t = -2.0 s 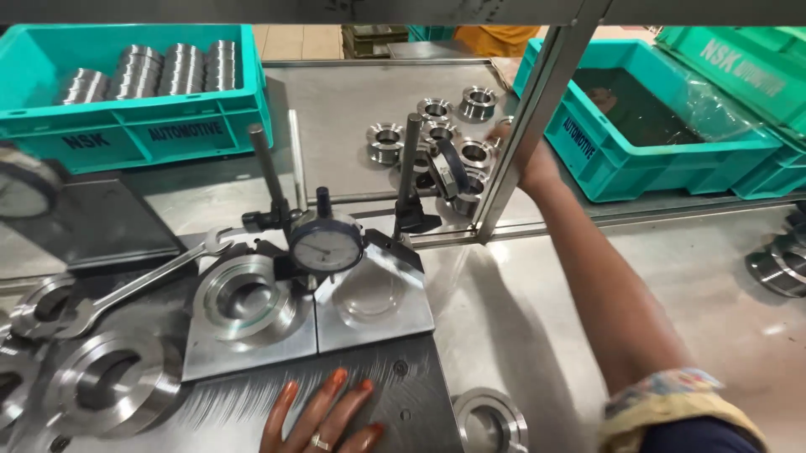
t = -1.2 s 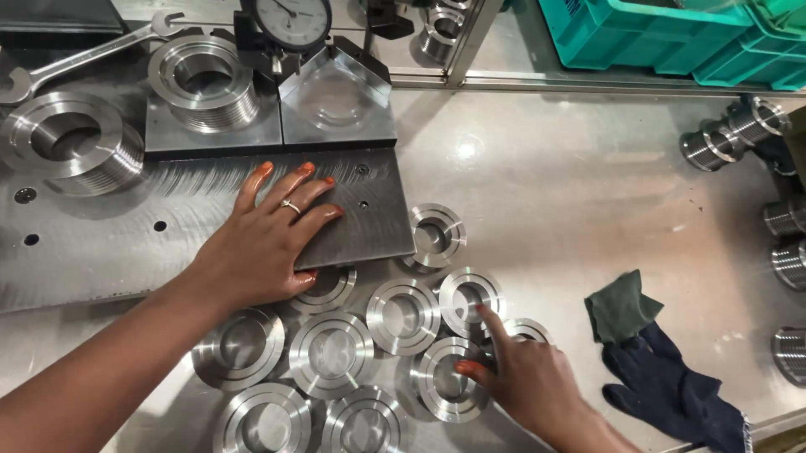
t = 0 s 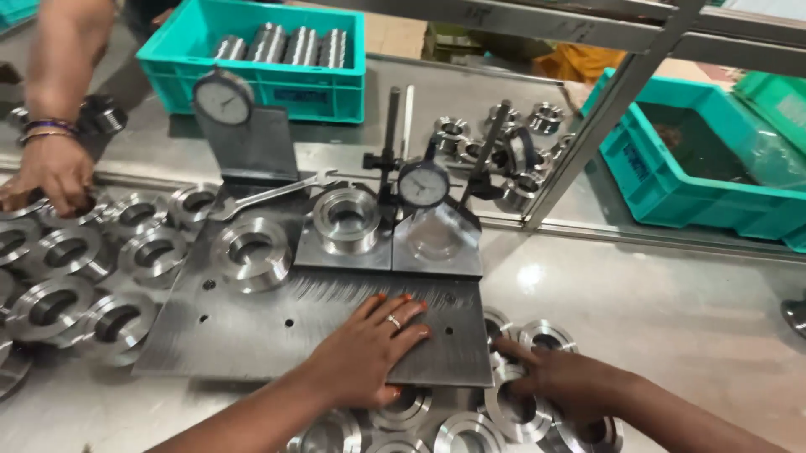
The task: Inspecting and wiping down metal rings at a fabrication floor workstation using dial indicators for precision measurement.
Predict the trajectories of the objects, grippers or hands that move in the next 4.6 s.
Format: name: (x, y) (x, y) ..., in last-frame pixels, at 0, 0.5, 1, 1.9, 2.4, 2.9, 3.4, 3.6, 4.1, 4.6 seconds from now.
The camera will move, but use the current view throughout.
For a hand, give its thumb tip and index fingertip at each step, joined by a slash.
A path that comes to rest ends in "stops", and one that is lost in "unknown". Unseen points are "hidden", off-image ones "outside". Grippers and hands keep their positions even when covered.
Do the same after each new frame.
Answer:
first bunch of steel rings: (535, 384) (576, 348) (599, 201) (592, 182) (592, 182) (592, 182) (592, 182) (592, 182) hidden hidden
second bunch of steel rings: (428, 430) (428, 430) (428, 430) (428, 430) outside (581, 435) (643, 260) (630, 223) (612, 170) (617, 164)
left hand: (395, 399)/(420, 332) (391, 397)/(416, 333) (416, 350)/(421, 340) (412, 386)/(438, 324) (411, 397)/(436, 333) (412, 386)/(438, 323) (406, 395)/(435, 326) (414, 389)/(431, 331) (430, 348)/(430, 341) (419, 370)/(435, 339)
right hand: (563, 416)/(514, 406) (587, 371)/(551, 348) (593, 210)/(585, 191) outside/(467, 452) outside (563, 436)/(526, 409) (616, 285)/(609, 264) (610, 241)/(602, 222) (557, 175)/(562, 161) (566, 211)/(566, 203)

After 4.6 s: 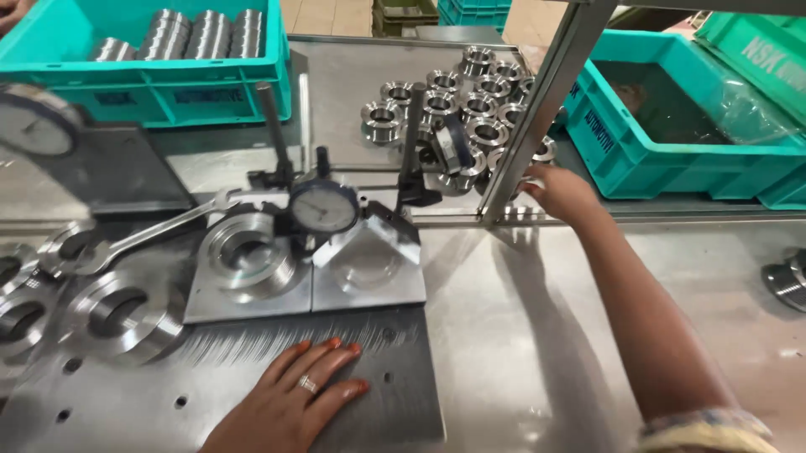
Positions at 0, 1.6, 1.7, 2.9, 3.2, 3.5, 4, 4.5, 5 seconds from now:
left hand: (339, 420)/(357, 380) (335, 447)/(361, 372) (339, 449)/(365, 372) (347, 434)/(375, 355) outside/(392, 379) outside/(353, 412) outside outside outside

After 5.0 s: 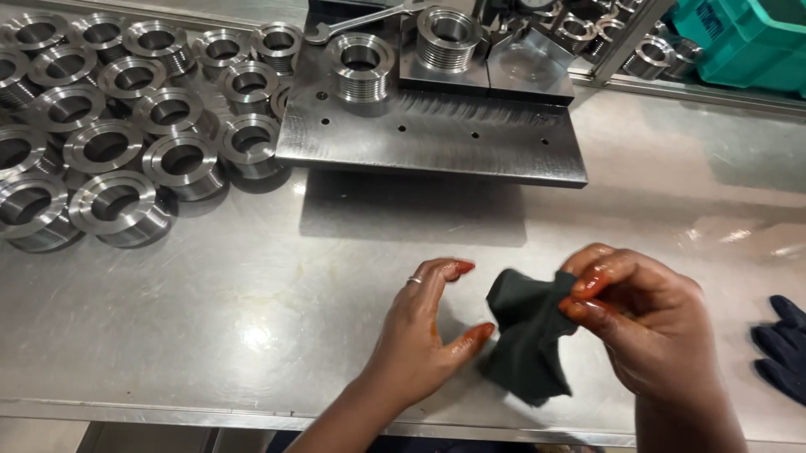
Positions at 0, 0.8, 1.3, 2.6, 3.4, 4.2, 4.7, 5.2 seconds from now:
dark green cloth: (529, 333) (480, 303) (248, 324) (586, 274) (386, 252) (480, 286) (296, 356) (484, 287)
left hand: (481, 324)/(468, 287) (417, 248)/(397, 206) (109, 355)/(73, 344) (216, 346)/(198, 338) (202, 341)/(193, 332) (200, 350)/(192, 346) stops
right hand: (579, 306)/(587, 295) (520, 275)/(538, 242) (249, 422)/(228, 350) (567, 263)/(582, 223) (345, 207)/(358, 178) (441, 268)/(449, 223) (304, 426)/(260, 398) (498, 263)/(478, 252)

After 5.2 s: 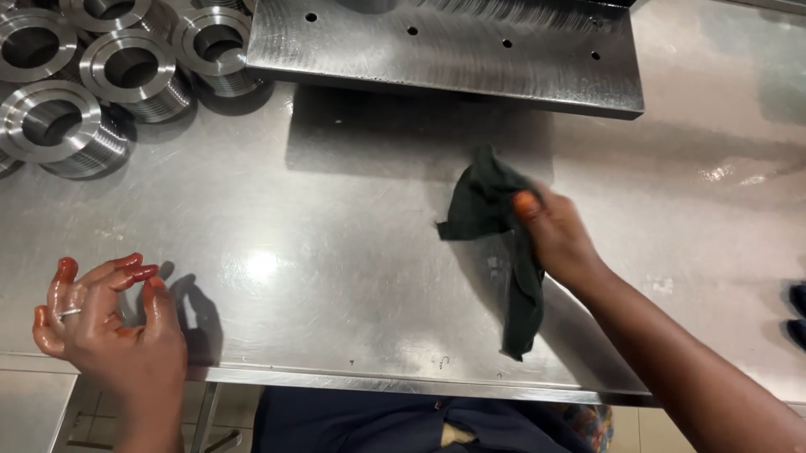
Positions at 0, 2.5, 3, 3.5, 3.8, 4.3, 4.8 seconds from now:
dark green cloth: (500, 233) outside (604, 5) (691, 118) (751, 196) stops
right hand: (516, 202)/(491, 187) outside outside (606, 212)/(627, 184) (567, 217)/(581, 195) (572, 215)/(576, 209) (567, 220)/(571, 204)

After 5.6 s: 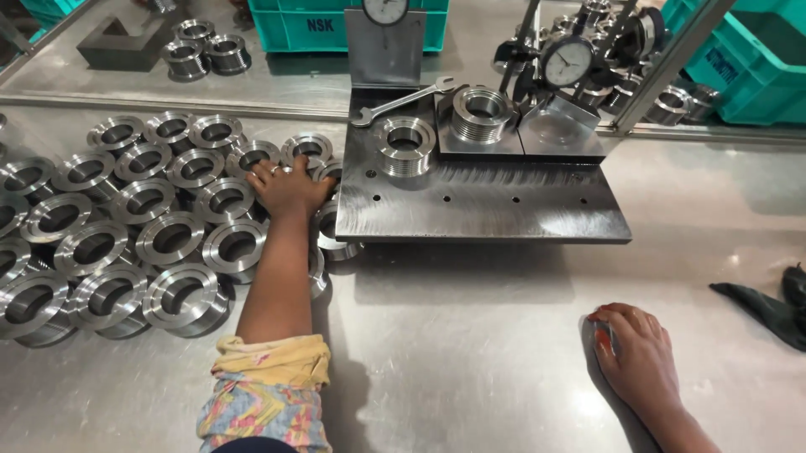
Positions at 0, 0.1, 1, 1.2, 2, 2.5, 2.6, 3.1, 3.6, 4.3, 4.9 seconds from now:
cluster of grooved steel rings: (296, 182) (294, 188) (297, 227) (301, 234) (311, 258) (334, 294) (342, 305) (345, 314) stops
second cluster of grooved steel rings: (170, 242) (170, 242) (170, 242) (170, 242) (170, 242) (170, 242) (170, 242) (170, 242) (160, 251) (160, 249) (178, 304)
grooved steel ring: (336, 230) (335, 237) (352, 286) (356, 294) (366, 325) (385, 372) (395, 382) (402, 401) stops
left hand: (333, 179)/(299, 157) (331, 185)/(299, 162) (333, 230)/(314, 192) (339, 239)/(318, 197) (359, 252)/(318, 216) (376, 294)/(345, 256) (385, 306)/(352, 265) (262, 268)/(219, 236) (220, 218)/(169, 195) (203, 235)/(135, 211) (213, 272)/(159, 252)

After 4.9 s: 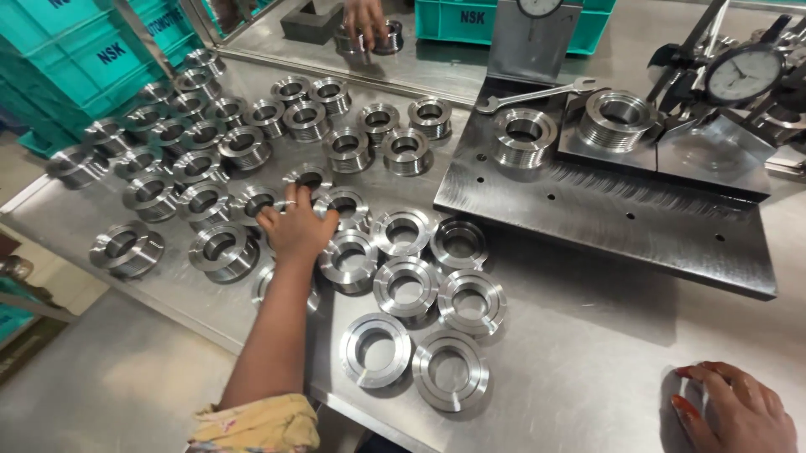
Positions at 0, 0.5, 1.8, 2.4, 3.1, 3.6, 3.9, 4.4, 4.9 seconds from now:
second cluster of grooved steel rings: (302, 229) (321, 244) (310, 224) stops
grooved steel ring: (450, 370) (450, 370) (576, 320) (605, 369) (613, 350) (593, 320) (560, 313) (578, 317) (709, 152)
left hand: (332, 213)/(300, 187) (380, 249)/(344, 219) (614, 350)/(603, 322) (607, 379)/(614, 354) (609, 376)/(620, 349) (628, 307)/(617, 272) (526, 277)/(578, 294) (526, 271)/(599, 298) (568, 315)/(570, 296)
right hand: (679, 405)/(695, 376) (681, 415)/(689, 377) (611, 330)/(637, 273) (645, 311)/(590, 323) (645, 308)/(623, 276) (623, 321)/(611, 293) (588, 360)/(623, 319) (582, 364)/(593, 334) (703, 177)/(717, 156)

